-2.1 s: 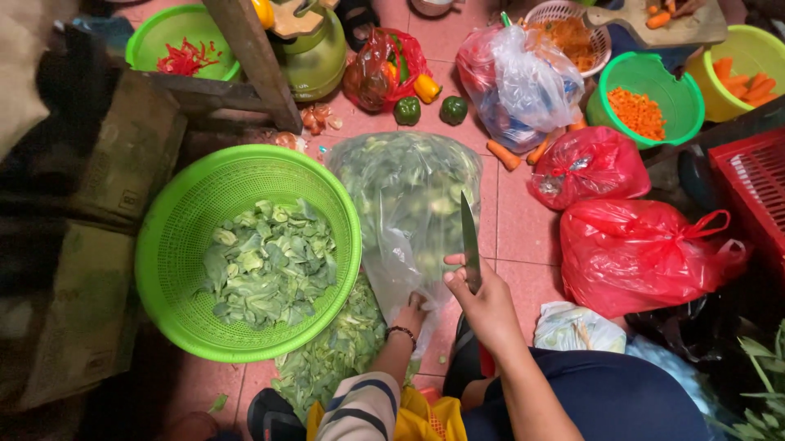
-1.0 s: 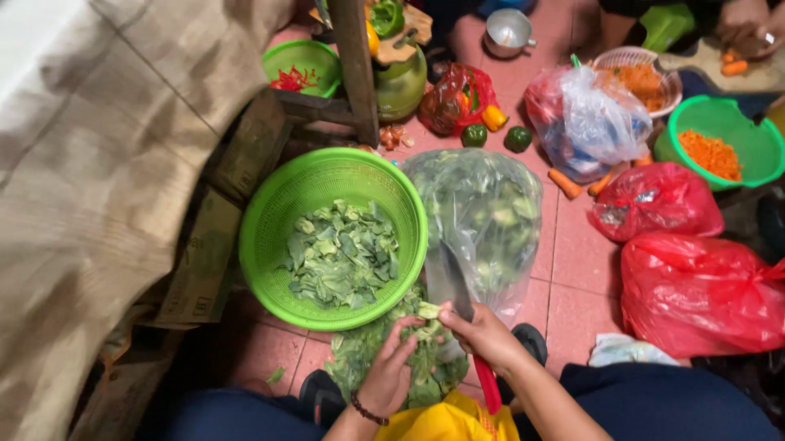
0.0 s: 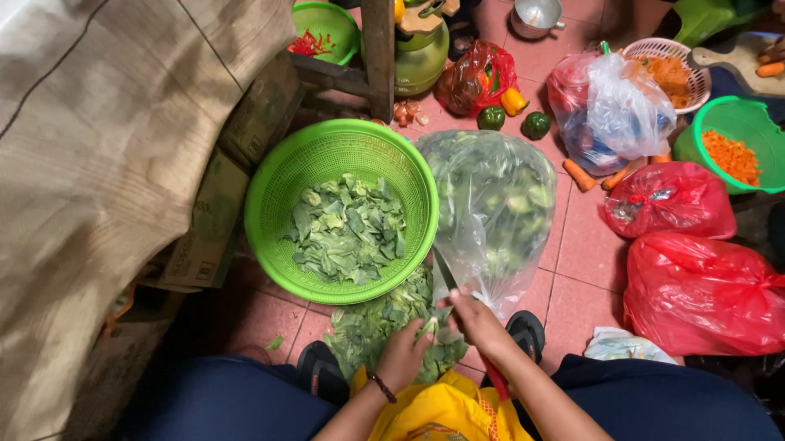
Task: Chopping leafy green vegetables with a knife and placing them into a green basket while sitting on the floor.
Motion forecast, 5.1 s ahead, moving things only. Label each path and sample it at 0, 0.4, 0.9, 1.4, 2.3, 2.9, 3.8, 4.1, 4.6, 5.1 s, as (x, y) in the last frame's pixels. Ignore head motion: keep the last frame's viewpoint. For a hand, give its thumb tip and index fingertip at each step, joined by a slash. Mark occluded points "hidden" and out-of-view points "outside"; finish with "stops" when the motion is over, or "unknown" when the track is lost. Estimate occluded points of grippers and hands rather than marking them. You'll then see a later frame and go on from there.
kitchen knife with red handle: (466, 318) (437, 320) (441, 315) (463, 320) (471, 316) (536, 274) (602, 256) (587, 250) (547, 255) (504, 281)
small leafy green sprout: (432, 327) (421, 323) (433, 333) (431, 323) (415, 324) hidden hidden hidden hidden hidden
leafy green sprout with pale stem: hidden hidden hidden hidden hidden hidden hidden hidden (447, 301) (418, 307)
left hand: (431, 336)/(429, 327) (421, 327)/(420, 331) (435, 336)/(435, 338) (418, 325)/(427, 317) (414, 314)/(429, 304) (381, 278)/(375, 266) (470, 258)/(461, 257) (469, 273)/(459, 274) (455, 295)/(447, 298) (392, 303)/(413, 310)
right hand: (447, 301)/(442, 317) (437, 313)/(427, 312) (441, 307)/(446, 317) (437, 322)/(437, 315) (444, 316)/(442, 310) (507, 271)/(504, 265) (577, 242)/(572, 236) (562, 240)/(555, 234) (526, 243)/(521, 237) (423, 325)/(427, 301)

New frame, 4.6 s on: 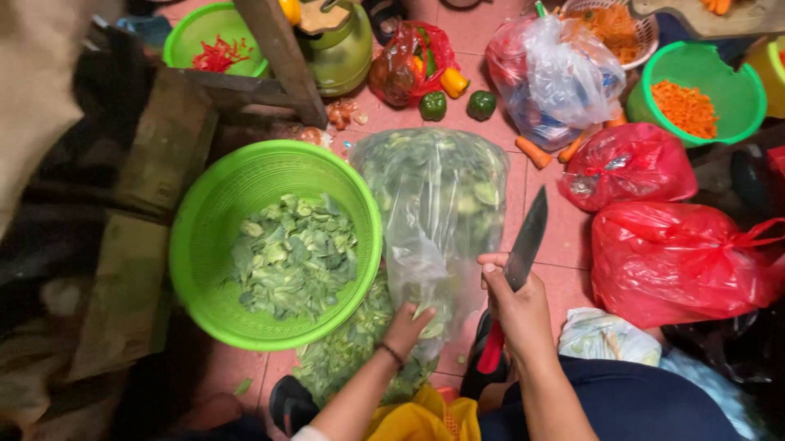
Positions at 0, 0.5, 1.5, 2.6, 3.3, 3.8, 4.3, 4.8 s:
kitchen knife with red handle: (514, 279) (469, 317) (377, 395) (413, 360) (421, 361) (436, 352) (418, 358) (424, 330)
leafy green sprout with pale stem: (426, 318) (381, 356) (368, 380) (376, 369) (383, 371) (380, 371) (386, 378) (373, 380)
left hand: (433, 311)/(426, 314) (354, 351)/(380, 351) (385, 387)/(377, 373) (359, 357)/(379, 336) (356, 367)/(382, 338) (347, 362)/(379, 338) (369, 364)/(392, 348) (360, 364)/(380, 346)
right hand: (490, 269)/(484, 261) (384, 384)/(384, 355) (373, 393)/(365, 361) (383, 374)/(386, 346) (392, 366)/(386, 348) (426, 338)/(418, 346) (400, 368)/(380, 347) (396, 314)/(392, 304)

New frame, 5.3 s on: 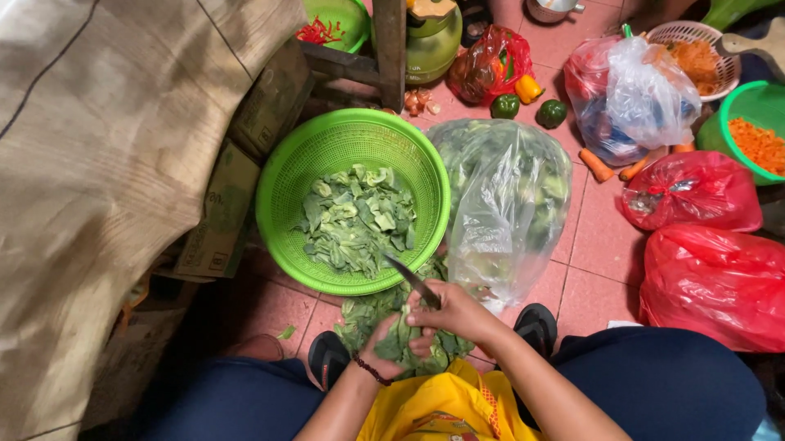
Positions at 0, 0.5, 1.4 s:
kitchen knife with red handle: (433, 301) (457, 276) (638, 252)
leafy green sprout with pale stem: (406, 338) (420, 351) hidden
left hand: (410, 312)/(420, 319) (424, 334)/(432, 332) (491, 248)/(509, 238)
right hand: (409, 320)/(407, 309) (435, 264)/(421, 269) (611, 238)/(605, 232)

